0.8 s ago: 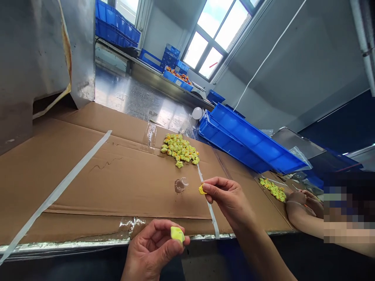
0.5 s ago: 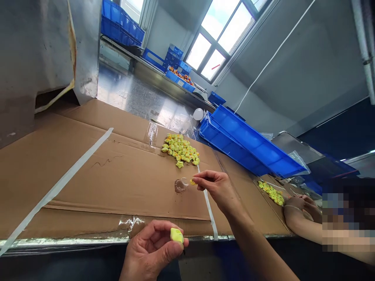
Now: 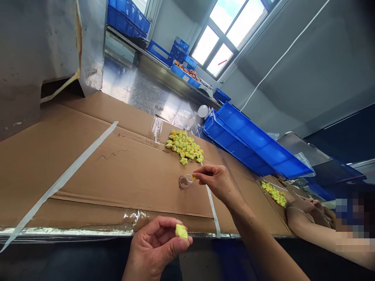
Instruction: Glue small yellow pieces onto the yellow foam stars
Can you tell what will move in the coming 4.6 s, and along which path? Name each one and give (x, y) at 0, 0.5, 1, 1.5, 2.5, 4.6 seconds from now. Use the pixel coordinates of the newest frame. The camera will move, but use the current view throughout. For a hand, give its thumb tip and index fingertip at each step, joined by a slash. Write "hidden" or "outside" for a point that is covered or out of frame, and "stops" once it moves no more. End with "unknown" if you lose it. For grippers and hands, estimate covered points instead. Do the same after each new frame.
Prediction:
small yellow piece: (194, 178) (198, 180) (199, 217) (191, 224) (187, 230) hidden
right hand: (194, 173)/(193, 175) (198, 174)/(198, 175) (201, 211)/(202, 209) (192, 222)/(195, 219) (188, 227)/(188, 224) (225, 253)/(218, 246)

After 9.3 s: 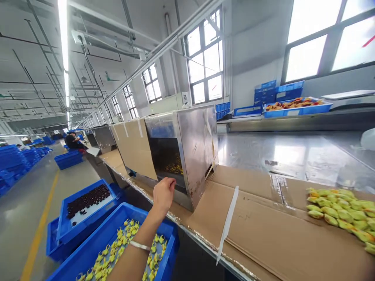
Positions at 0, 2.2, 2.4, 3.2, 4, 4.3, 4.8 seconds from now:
yellow foam star: hidden (333, 274) outside outside outside outside outside
left hand: (176, 183)/(175, 181) (343, 280)/(318, 259) unknown

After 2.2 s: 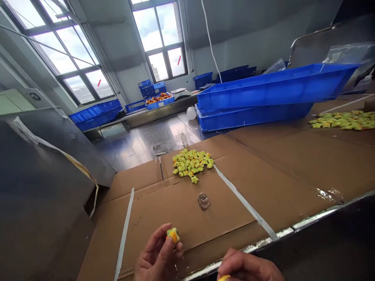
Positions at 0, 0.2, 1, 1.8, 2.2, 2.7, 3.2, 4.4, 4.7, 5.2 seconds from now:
yellow foam star: (173, 236) (178, 245) outside outside outside outside outside stops
small yellow piece: hidden (205, 273) (207, 277) outside outside (214, 225) (201, 197) (201, 199) (200, 199) (203, 201)

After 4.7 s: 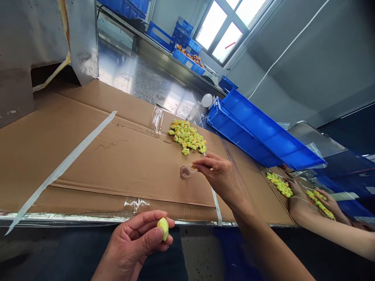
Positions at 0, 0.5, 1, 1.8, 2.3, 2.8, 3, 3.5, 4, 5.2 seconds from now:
yellow foam star: (163, 228) (163, 228) (163, 227) (163, 227) (165, 222) (165, 224) (165, 224) (167, 222) (169, 233) (168, 237)
small yellow piece: (193, 166) (196, 169) (198, 166) (197, 168) (202, 166) (197, 168) (197, 168) (211, 180) (183, 224) (173, 231)
left hand: (166, 225)/(166, 215) (167, 223)/(167, 214) (169, 223)/(166, 214) (168, 221)/(167, 213) (170, 222)/(168, 208) (170, 223)/(166, 211) (169, 224)/(165, 211) (173, 225)/(168, 208) (174, 244)/(167, 216) (176, 248)/(166, 224)
right hand: (196, 163)/(193, 166) (198, 164)/(194, 167) (198, 161)/(197, 163) (198, 165)/(196, 166) (201, 161)/(201, 163) (197, 163)/(197, 163) (198, 164)/(198, 164) (210, 176)/(210, 174) (184, 224)/(185, 220) (175, 226)/(171, 227)

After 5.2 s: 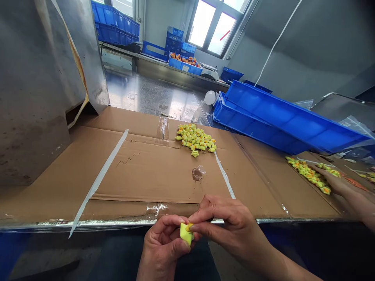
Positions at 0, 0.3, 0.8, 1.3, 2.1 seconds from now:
left hand: (193, 242)/(184, 222) (193, 247)/(183, 225) (187, 235)/(185, 218) (187, 236)/(189, 222) (197, 244)/(179, 224)
right hand: (190, 223)/(187, 224) (191, 229)/(187, 231) (201, 212)/(192, 200) (208, 230)/(202, 217) (212, 241)/(201, 236)

